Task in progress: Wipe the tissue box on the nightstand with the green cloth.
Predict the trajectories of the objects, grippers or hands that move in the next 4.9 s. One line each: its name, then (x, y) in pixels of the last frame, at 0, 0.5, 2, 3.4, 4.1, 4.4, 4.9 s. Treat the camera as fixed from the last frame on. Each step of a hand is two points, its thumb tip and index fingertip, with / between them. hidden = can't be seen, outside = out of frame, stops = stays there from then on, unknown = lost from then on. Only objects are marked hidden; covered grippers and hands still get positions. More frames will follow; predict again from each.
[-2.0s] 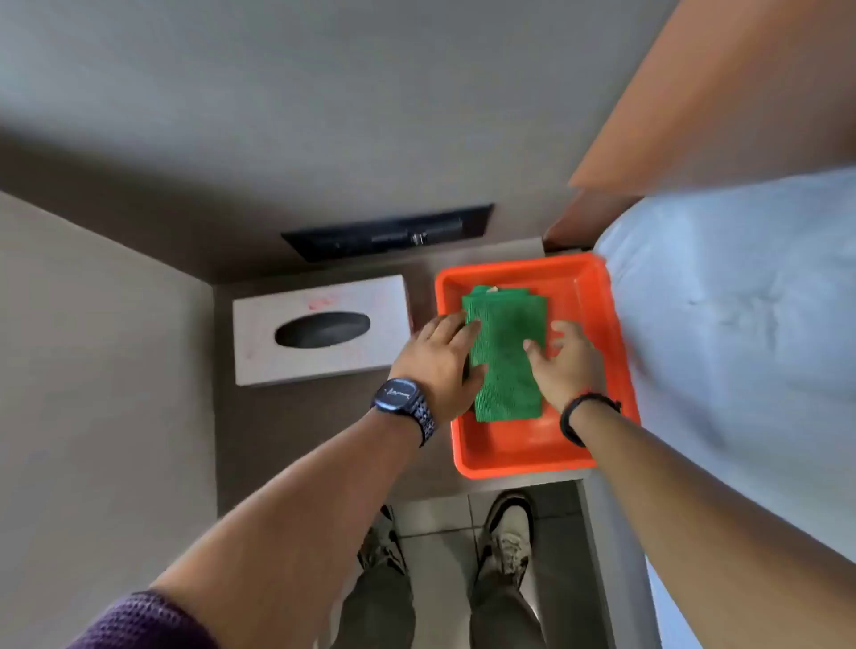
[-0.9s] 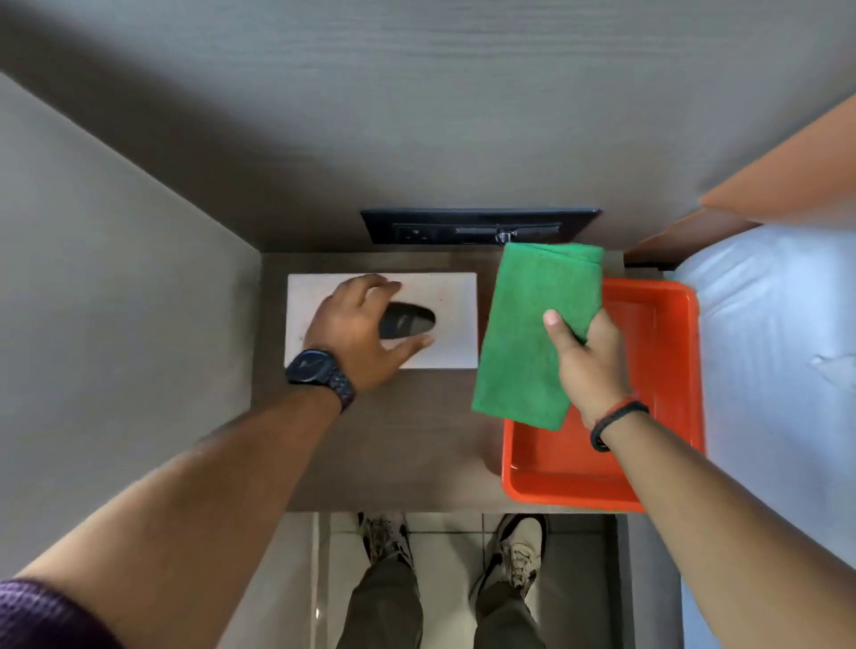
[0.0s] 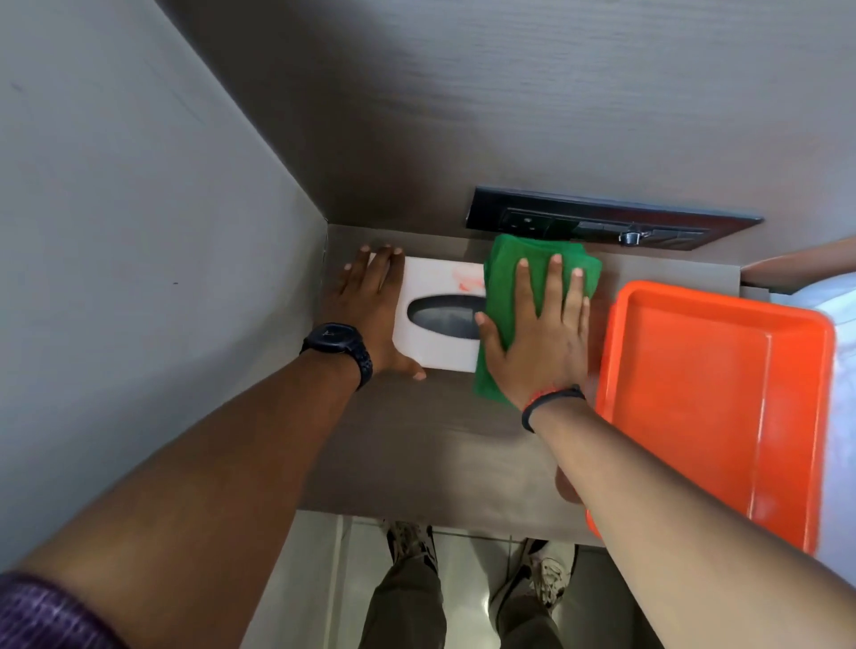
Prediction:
green cloth: (530, 316) (536, 319) (461, 311) (389, 313) (415, 318) (406, 320) (449, 346)
left hand: (420, 374)/(395, 247) (424, 376)/(397, 247) (409, 333)/(369, 233) (404, 305)/(395, 248) (408, 284)/(421, 255) (421, 318)/(462, 284) (455, 324)/(462, 299)
right hand: (486, 315)/(526, 267) (526, 321)/(544, 281) (486, 304)/(505, 259) (542, 309)/(560, 269) (445, 333)/(475, 311) (399, 344)/(440, 327) (497, 360)/(506, 326)

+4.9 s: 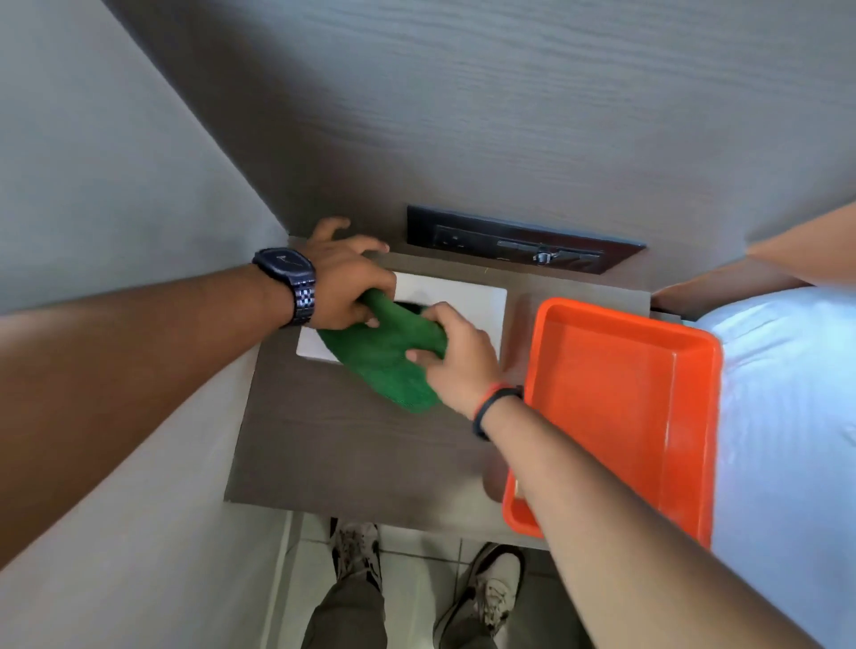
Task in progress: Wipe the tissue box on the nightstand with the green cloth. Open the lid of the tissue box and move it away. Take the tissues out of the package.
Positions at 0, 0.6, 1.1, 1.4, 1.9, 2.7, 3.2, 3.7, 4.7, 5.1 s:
green cloth: (388, 348) (577, 419) (578, 397) (581, 377) (595, 403) stops
white tissue box lid: (405, 318) (405, 318) (405, 318) (405, 318) (404, 320) (404, 314) (380, 407) (378, 431) (409, 440) (409, 440)
left hand: (386, 322)/(394, 301) (592, 369)/(594, 364) (588, 378)/(605, 362) (485, 322)/(486, 293) (365, 309)/(329, 298) (356, 299)/(316, 271) (329, 394)/(288, 369) (352, 404)/(290, 340) outside outside
right hand: (420, 355)/(429, 325) (607, 419)/(609, 408) (579, 419)/(612, 376) (582, 391)/(611, 374) (450, 322)/(490, 322) (453, 320)/(485, 312) (432, 418)/(482, 399) (433, 415)/(491, 374) outside outside

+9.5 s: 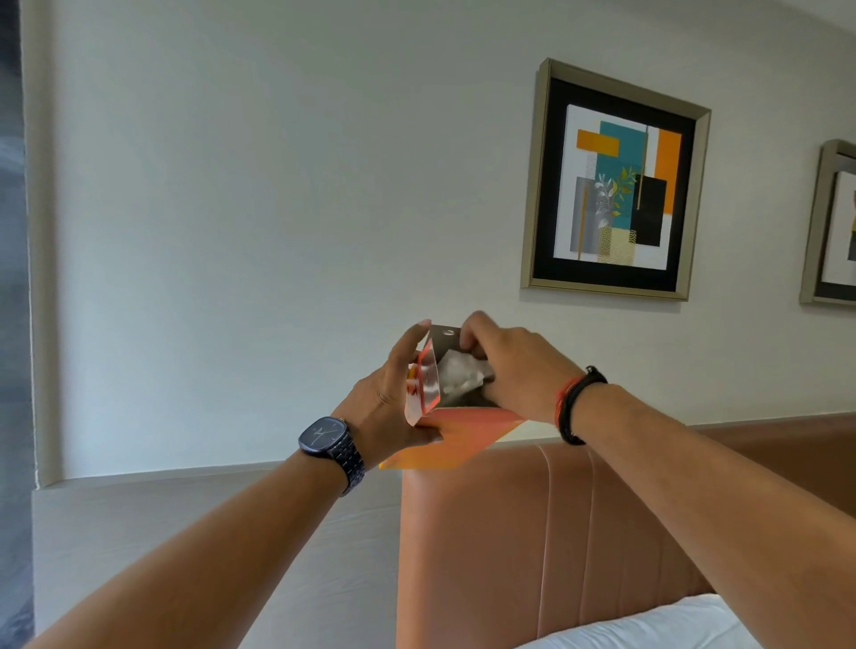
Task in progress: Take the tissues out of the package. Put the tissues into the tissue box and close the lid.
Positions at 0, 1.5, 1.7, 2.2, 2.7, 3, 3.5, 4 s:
orange tissue package: (451, 408) (471, 502) (519, 616) outside outside outside hidden hidden
stack of white tissues: (461, 376) (501, 451) (552, 574) outside outside outside outside outside
left hand: (441, 444)/(425, 321) (448, 486)/(400, 493) (491, 615)/(467, 624) outside outside outside outside outside
right hand: (478, 380)/(462, 344) (552, 486)/(550, 485) (606, 619)/(605, 613) outside outside outside outside outside

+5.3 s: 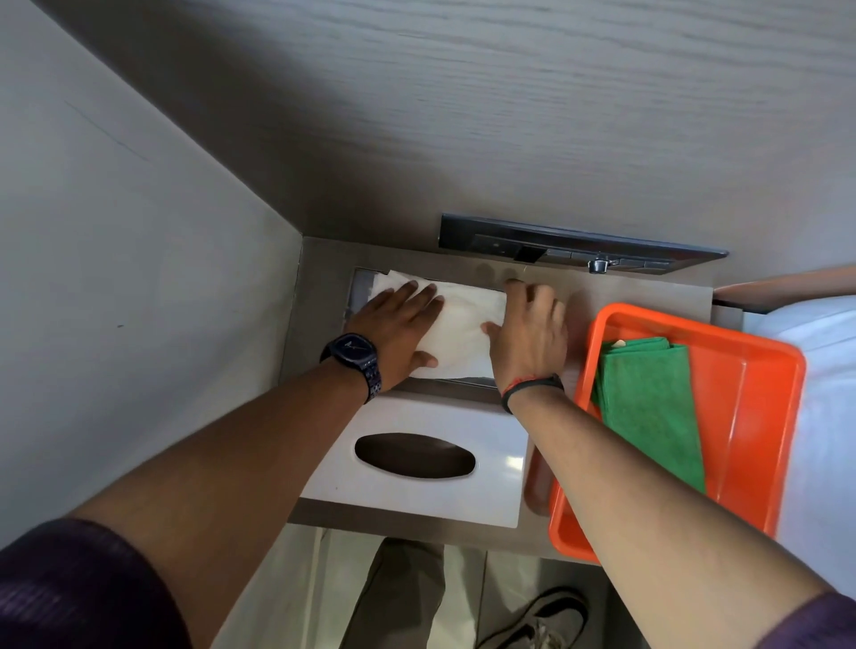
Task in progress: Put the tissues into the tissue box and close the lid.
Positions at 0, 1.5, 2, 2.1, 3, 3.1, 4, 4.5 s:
white tissue box lid: (415, 456) (423, 449) (452, 328) (446, 324) (445, 331) stops
stack of white tissues: (447, 329) (443, 330) (443, 330) (443, 330) (443, 330) (443, 330) (443, 330) (420, 332)
left hand: (433, 354)/(439, 289) (373, 432)/(339, 438) (398, 307)/(358, 297) (395, 304)/(357, 295) (391, 316)/(352, 301) (392, 318)/(350, 302) (432, 385)/(401, 279) (432, 380)/(404, 276)
right hand: (491, 329)/(511, 291) (473, 454)/(513, 442) (508, 334)/(539, 339) (504, 330)/(535, 333) (500, 334)/(529, 338) (500, 335)/(530, 337) (447, 334)/(449, 327) (449, 331)/(447, 340)

